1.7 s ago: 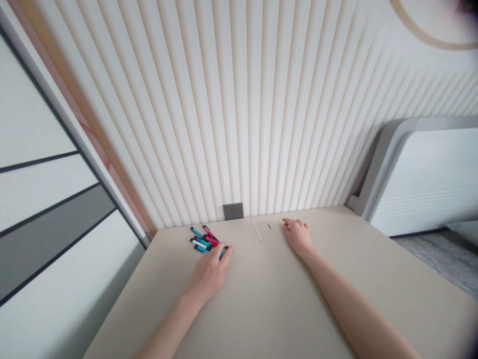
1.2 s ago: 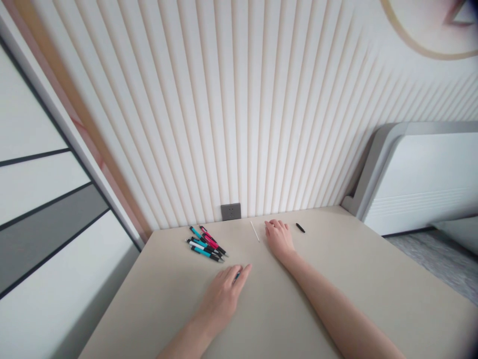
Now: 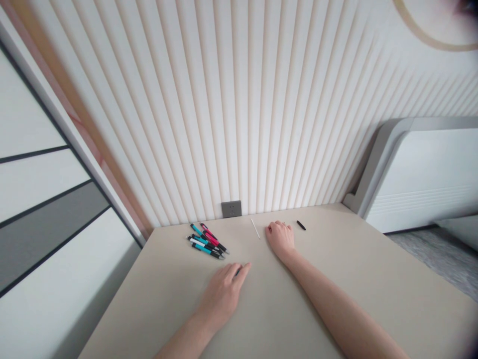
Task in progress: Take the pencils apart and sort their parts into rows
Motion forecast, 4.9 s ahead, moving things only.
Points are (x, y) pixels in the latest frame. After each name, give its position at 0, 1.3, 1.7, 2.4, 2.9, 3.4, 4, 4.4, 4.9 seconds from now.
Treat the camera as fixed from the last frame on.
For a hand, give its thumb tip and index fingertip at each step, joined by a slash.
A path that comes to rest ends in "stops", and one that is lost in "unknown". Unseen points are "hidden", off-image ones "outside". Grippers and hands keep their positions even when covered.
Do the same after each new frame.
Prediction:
teal pen barrel with black clip: (238, 271) hidden (237, 273) (246, 263) (248, 265) (258, 259) (272, 246) (265, 250) (287, 244)
left hand: (233, 282)/(251, 267) (232, 282)/(250, 266) (237, 277)/(245, 267) (238, 269)/(236, 281) (242, 279)/(239, 289) (243, 276)/(239, 291) stops
right hand: (270, 227)/(270, 233) (269, 229)/(269, 234) (252, 260)/(246, 253) (250, 260)/(248, 260) (250, 261)/(247, 259) (259, 249)/(253, 250) (267, 246)/(268, 243) (265, 253)/(261, 243) (286, 246)/(283, 239)

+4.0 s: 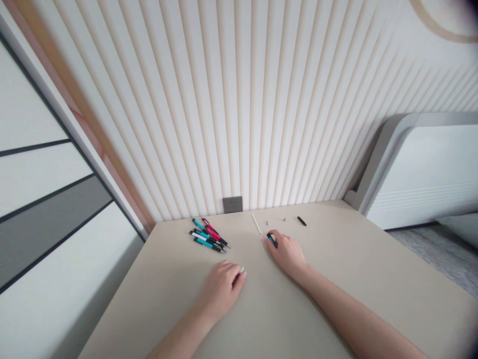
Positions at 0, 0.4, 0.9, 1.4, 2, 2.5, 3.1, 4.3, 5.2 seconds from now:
teal pen barrel with black clip: (273, 240) (265, 245) (287, 238) (318, 241) stops
teal pen with black grip: hidden hidden hidden hidden hidden hidden hidden (237, 275) (247, 277)
small white plastic pen part: (242, 269) (242, 270) (242, 270) (242, 269) hidden hidden hidden (285, 241) (285, 241)
white pen with black grip: (204, 237) (204, 237) (204, 237) (204, 237) (204, 237) (204, 237) (199, 240) (196, 245) (196, 245)
left hand: (243, 272)/(239, 286) (243, 272)/(239, 285) (243, 272)/(239, 286) (244, 271)/(239, 285) (241, 271)/(242, 279) (240, 269)/(241, 279) (221, 251)/(221, 238) (238, 276)/(249, 268) (247, 281)/(251, 277)
right hand: (268, 240)/(268, 237) (265, 247)/(261, 238) (286, 241)/(284, 234) (316, 241)/(314, 234) (243, 272)/(239, 272) (286, 237)/(283, 242) (284, 240)/(282, 237) (262, 269)/(254, 269) (258, 273)/(264, 288)

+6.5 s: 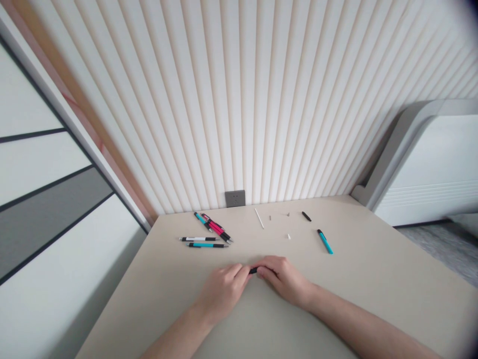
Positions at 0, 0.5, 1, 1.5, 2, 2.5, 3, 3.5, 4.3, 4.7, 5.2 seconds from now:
black pen grip: (254, 270) (251, 266) stops
silver pen tip: (260, 265) (259, 262) (293, 217) (291, 216) stops
left hand: (248, 275)/(249, 276) (246, 272)/(249, 269) (246, 272)/(250, 269) (246, 272)/(251, 269) (246, 271)/(250, 269) (246, 271)/(250, 269) (246, 271)/(249, 269) (245, 271)/(249, 269) (246, 271)/(249, 269) (244, 268)/(247, 266) (242, 268)/(247, 270)
right hand: (259, 272)/(250, 272) (263, 262)/(256, 260) (296, 216)/(292, 217) (291, 215)/(288, 214) (290, 217)/(287, 213) (294, 218)/(288, 208) (294, 218)/(289, 208) (306, 217)/(304, 215) (313, 215)/(307, 213) (298, 214)/(295, 205) (254, 263)/(251, 270)

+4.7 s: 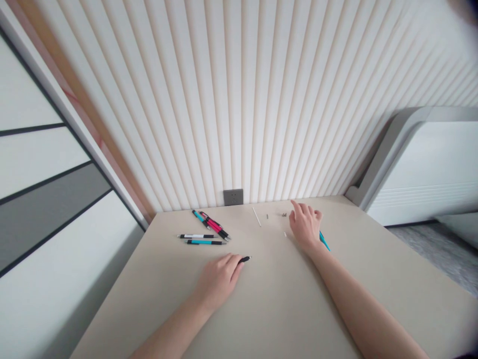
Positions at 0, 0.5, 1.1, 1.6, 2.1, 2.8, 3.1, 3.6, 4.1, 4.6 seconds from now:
black pen grip: (245, 259) (245, 263) (248, 261) (245, 263) (248, 259) (251, 263) (250, 257) (258, 240) (266, 252) (279, 224)
small metal spring: hidden hidden hidden hidden hidden hidden hidden (249, 247) (250, 248) (272, 217)
left hand: (241, 265)/(244, 263) (239, 264)/(243, 266) (242, 266)/(242, 265) (239, 265)/(243, 266) (239, 264)/(242, 263) (240, 266)/(242, 265) (237, 262)/(241, 262) (231, 259)/(233, 264) (232, 259)/(234, 264) (226, 255)/(229, 258)
right hand: (294, 213)/(291, 204) (251, 259)/(248, 267) (248, 265)/(246, 261) (249, 263)/(248, 261) (248, 266)/(247, 260) (249, 265)/(247, 258) (250, 261)/(243, 259) (261, 238)/(259, 239) (260, 248)/(252, 247) (277, 222)/(275, 225)

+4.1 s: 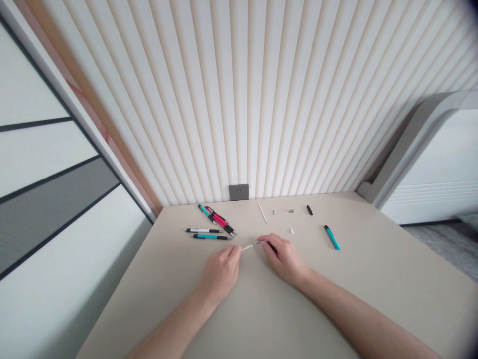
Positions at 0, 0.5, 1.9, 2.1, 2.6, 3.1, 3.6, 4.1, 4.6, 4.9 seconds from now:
black pen grip: (272, 247) (286, 220) hidden hidden (279, 211) (302, 205) (322, 210) (319, 208) (321, 208) (316, 210)
small metal spring: (255, 243) (278, 212) hidden hidden hidden (277, 211) stops
white pen refill: (246, 247) (241, 240) stops
left hand: (238, 253)/(240, 258) (232, 249)/(234, 252) stops
right hand: (266, 244)/(258, 242) (283, 218)/(281, 220) (277, 212)/(281, 218) (278, 214)/(281, 219) (279, 211)/(276, 210) (306, 202)/(301, 203) (324, 212)/(323, 210) (324, 209)/(323, 205) (325, 204)/(324, 203) (320, 206)/(319, 203)

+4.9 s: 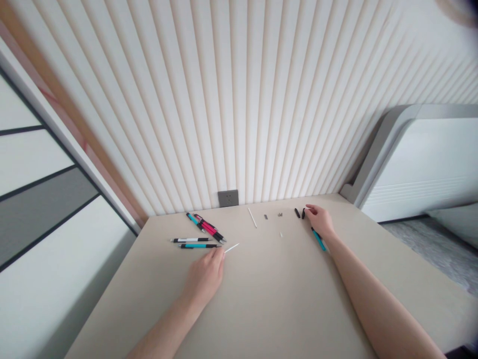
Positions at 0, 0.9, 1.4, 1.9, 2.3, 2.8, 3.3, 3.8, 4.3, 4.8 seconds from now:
teal pen barrel with black clip: (319, 240) (318, 238) (317, 237) (309, 230) stops
white pen refill: (232, 247) (232, 247) (231, 250) (233, 251) (236, 255) (248, 222) (246, 220) (245, 217) (248, 216) (249, 215)
left hand: (221, 256)/(223, 260) (222, 256)/(223, 260) (222, 256)/(223, 261) (225, 257)/(225, 262) (228, 259)/(228, 266) (224, 255)/(225, 244) (227, 261)/(230, 263) stops
right hand: (307, 209)/(306, 206) (301, 217)/(296, 214) (315, 230)/(315, 224) (309, 230)/(307, 224) (251, 253)/(245, 247) (260, 230)/(262, 236) (253, 227)/(254, 227) (249, 228)/(249, 232) (250, 227)/(252, 230) (250, 228)/(252, 226)

